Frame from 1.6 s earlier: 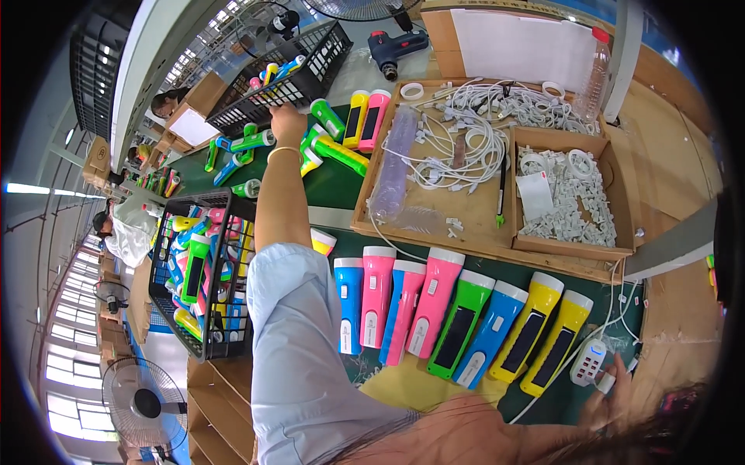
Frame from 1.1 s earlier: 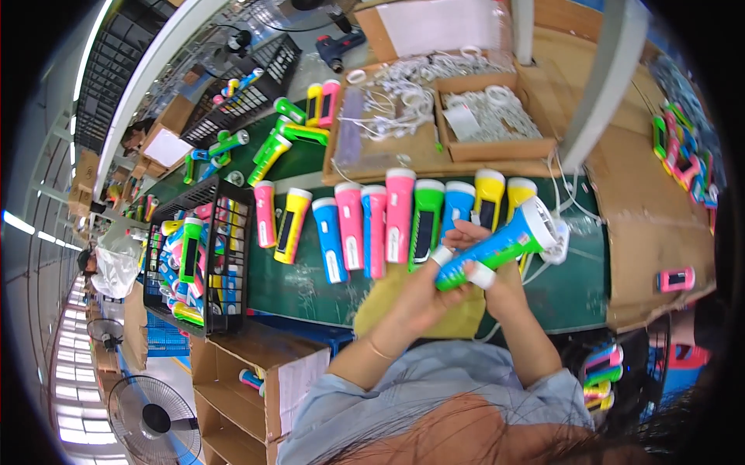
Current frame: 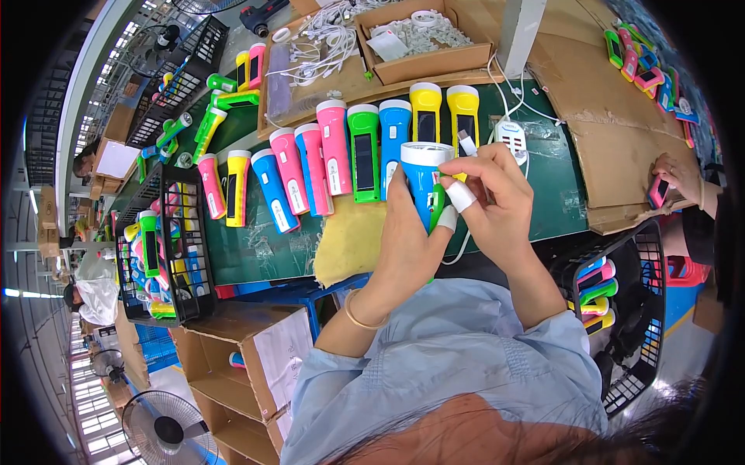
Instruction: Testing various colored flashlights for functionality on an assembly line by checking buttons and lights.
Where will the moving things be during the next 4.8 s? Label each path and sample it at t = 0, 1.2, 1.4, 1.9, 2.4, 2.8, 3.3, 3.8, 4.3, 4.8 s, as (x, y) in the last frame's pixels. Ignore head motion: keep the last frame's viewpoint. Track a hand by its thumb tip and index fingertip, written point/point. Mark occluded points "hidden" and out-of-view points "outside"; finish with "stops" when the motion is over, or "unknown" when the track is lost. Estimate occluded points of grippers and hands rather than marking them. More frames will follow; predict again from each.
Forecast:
blue and green flashlight: (426, 192) (415, 189) (414, 186) (389, 184) (384, 193) (387, 191) (392, 189) (343, 197) (391, 190) (393, 195)
white USB charging cable: (526, 174) (526, 188) (526, 188) (490, 103) (544, 96) (531, 89) (526, 109) (518, 136) (506, 173) (493, 182)
left hand: (450, 215)/(403, 164) (441, 217)/(394, 161) (440, 210)/(398, 159) (409, 190)/(373, 157) (405, 198)/(368, 172) (408, 195)/(370, 169) (409, 191)/(364, 165) (362, 196)/(312, 180) (414, 209)/(361, 173) (421, 215)/(360, 178)
right hand: (449, 185)/(448, 168) (442, 194)/(448, 176) (439, 190)/(447, 172) (470, 137)/(474, 131) (541, 19)/(543, 14) (533, 10)/(536, 4) (539, 8)/(544, 12) (531, 56)/(525, 53) (408, 177)/(390, 145) (399, 184)/(385, 148)

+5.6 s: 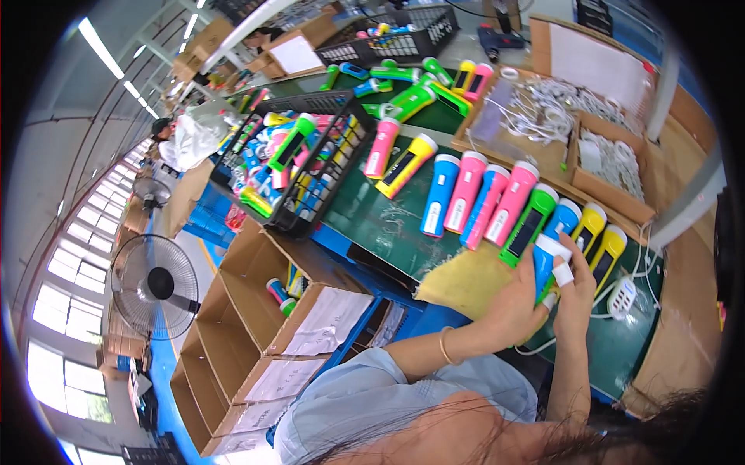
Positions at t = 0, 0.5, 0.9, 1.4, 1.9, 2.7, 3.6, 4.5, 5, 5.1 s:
blue and green flashlight: (545, 271) (542, 271) (544, 277) (532, 276) (534, 280) (534, 295) (468, 282) (453, 276) stops
white USB charging cable: (598, 316) (599, 314) (598, 316) (591, 313) (594, 315) (598, 317) (575, 353) stops
clear plastic bottle with red cap: (639, 95) (639, 95) (639, 95) (639, 95) (639, 95) (639, 95) (639, 95) (618, 119) (606, 276) (607, 277)
left hand: (548, 299)/(525, 245) (546, 297)/(523, 245) (547, 304)/(525, 253) (540, 300)/(525, 245) (539, 308)/(523, 251) (544, 312)/(545, 267) (480, 287)/(475, 266) (457, 272)/(461, 258) (460, 263)/(467, 248) (459, 264)/(466, 247)
right hand: (557, 260)/(561, 238) (552, 263)/(556, 237) (556, 274)/(558, 244) (540, 274)/(556, 235) (548, 272)/(555, 241) (550, 282)/(566, 242) (631, 150)/(645, 144) (610, 129)/(622, 94) (602, 289)/(596, 266) (600, 290)/(594, 267)

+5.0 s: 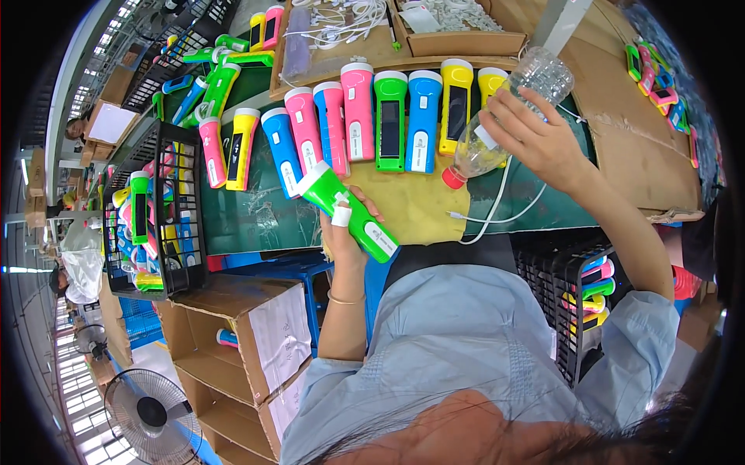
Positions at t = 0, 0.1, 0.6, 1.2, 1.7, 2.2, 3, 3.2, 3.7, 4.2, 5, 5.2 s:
blue and green flashlight: (349, 214) (348, 214) (350, 212) (342, 222) (343, 219) (357, 219) (413, 230) (416, 231) (415, 233) (416, 232) (405, 227) (399, 219)
clear plastic bottle with red cap: (509, 119) (510, 119) (487, 30) outside outside hidden hidden hidden hidden hidden hidden hidden
yellow cloth: (407, 207) (407, 207) (407, 207) (407, 207) (407, 207) (407, 207) (378, 206) (379, 205) (377, 202) (381, 201) (376, 204) (366, 209)
left hand: (344, 202)/(343, 182) (343, 203)/(341, 182) (344, 201)/(345, 187) (338, 238)/(344, 224) (337, 242)/(340, 227) (373, 207)/(359, 190) (431, 243)/(385, 190) (435, 244)/(389, 193) (433, 242)/(386, 190) (431, 240)/(386, 191) (426, 229)/(375, 182) (423, 219)/(354, 173)
right hand: (513, 135)/(491, 115) (510, 137)/(489, 118) (513, 61)/(505, 15) outside outside (479, 185)/(481, 175) (425, 198)/(426, 189) (428, 204)/(432, 198) (432, 190)/(432, 184) (437, 179)/(439, 175) (442, 187)/(443, 179) (445, 189)/(446, 182)

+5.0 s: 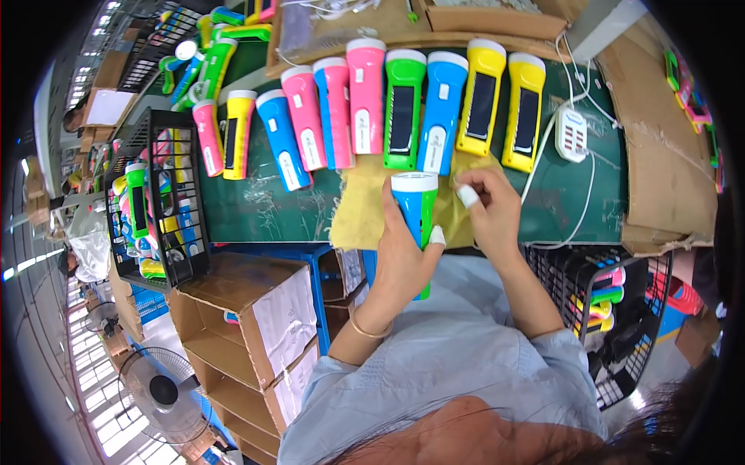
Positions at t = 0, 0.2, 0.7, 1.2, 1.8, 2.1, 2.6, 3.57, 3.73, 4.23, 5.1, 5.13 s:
blue and green flashlight: (416, 221) (410, 213) (413, 202) (630, 130) (701, 138) stops
yellow flashlight with green back: (247, 31) (247, 31) (247, 31) (247, 31) (241, 33) (253, 1) (489, 235) (453, 221) (454, 213) (401, 128) (416, 183) (412, 182)
white USB charging cable: (577, 227) (577, 227) (579, 231) (583, 227) (606, 215) (597, 208) (593, 251) (576, 198) (575, 210) (587, 194) (539, 215) (540, 214)
yellow cloth: (384, 205) (372, 211) (397, 214) stops
small USB test light: hidden hidden hidden hidden hidden hidden hidden hidden hidden (500, 208) (445, 280) (442, 279)
left hand: (437, 234)/(383, 179) (434, 231)/(357, 178) (435, 225)/(356, 174) (402, 183)/(355, 134) (263, 20)/(255, 38) (264, 5)/(283, 3) (472, 255)/(472, 197) (461, 177)/(480, 158) (454, 169)/(475, 157) (436, 110)/(382, 83) (344, 140)/(413, 125) (342, 142)/(410, 126)
right hand: (460, 186)/(461, 178) (462, 190)/(465, 182) (460, 240)/(460, 231) (620, 176)/(606, 158) (540, 198)/(541, 190) (531, 200)/(533, 187) (474, 240)/(469, 227) (543, 261)/(547, 255) (524, 269)/(518, 261) (500, 213)/(499, 204) (460, 296)/(445, 291) (458, 295)/(447, 289)

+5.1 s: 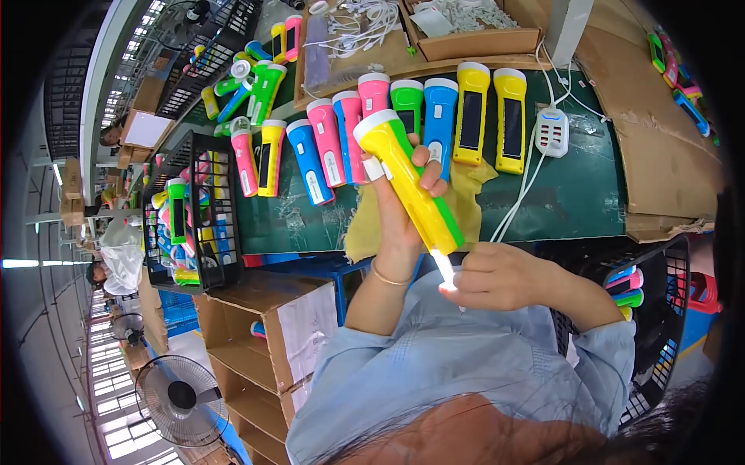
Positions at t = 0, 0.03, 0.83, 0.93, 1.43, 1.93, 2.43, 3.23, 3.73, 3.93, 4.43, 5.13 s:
yellow flashlight with green back: (410, 183) (407, 181) (424, 194) (433, 195) (445, 194) (441, 185) (486, 210) (480, 174) (475, 160) (457, 198) (577, 89) (676, 124)
green flashlight with yellow back: (267, 91) (267, 91) (267, 91) (267, 91) (267, 91) (267, 91) (267, 91) (267, 91) (267, 91) (267, 91) (267, 91) (397, 53)
white USB charging cable: (520, 200) (520, 198) (555, 186) (559, 184) (568, 194) (567, 189) (576, 180) (577, 179) (579, 168) (579, 170) hidden hidden
left hand: (354, 155)/(407, 139) (353, 157)/(404, 140) (450, 191)/(439, 167) (458, 200)/(435, 155) (471, 208)/(441, 162) (469, 191)/(444, 160) (500, 230)/(496, 195) (484, 199)/(467, 160) (481, 183)/(462, 148) (492, 199)/(481, 178) (383, 69)/(350, 46) (415, 130)/(394, 108)
right hand: (461, 286)/(444, 278) (459, 285)/(445, 275) (488, 206)/(485, 216) (488, 205)/(488, 215) (474, 198)/(484, 205) (497, 207)/(493, 201) (478, 200)/(477, 161) (482, 153)/(484, 149) (470, 122)/(480, 146) (471, 140)/(473, 142) (593, 125)/(576, 123) (482, 142)/(471, 123)

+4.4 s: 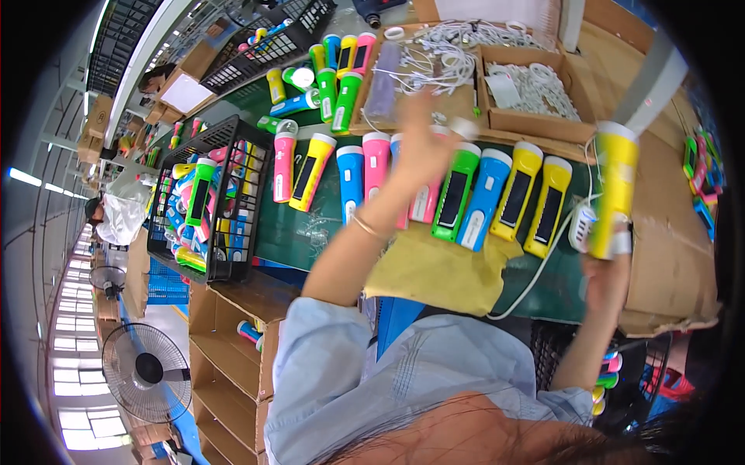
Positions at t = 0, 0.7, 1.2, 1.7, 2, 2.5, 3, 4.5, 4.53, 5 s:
yellow flashlight with green back: (612, 192) (689, 233) (689, 233) (689, 233) (689, 233) (689, 233) (689, 233) hidden hidden hidden
green flashlight with yellow back: (346, 101) (483, 137) (496, 264) (507, 270) (501, 253) (482, 232) (493, 245) (492, 265) (491, 265) (497, 269)
small USB test light: hidden hidden hidden (549, 297) (543, 294) (532, 288) (514, 265) hidden hidden hidden
left hand: (451, 128)/(426, 94) (464, 197)/(450, 168) (495, 244)/(500, 230) (503, 223)/(517, 222) (503, 216)/(500, 203) (485, 211)/(475, 177) (497, 202)/(500, 195) (500, 257)/(499, 225) (500, 256)/(498, 227) (500, 284)/(491, 225)
right hand: (617, 231)/(602, 223) (523, 229)/(517, 205) (510, 279)/(516, 251) (549, 301)/(545, 281) (545, 299)/(536, 283) (535, 294)/(525, 278) (516, 268)/(519, 260) (524, 287)/(514, 297) (522, 289)/(513, 300) (524, 287)/(518, 296)

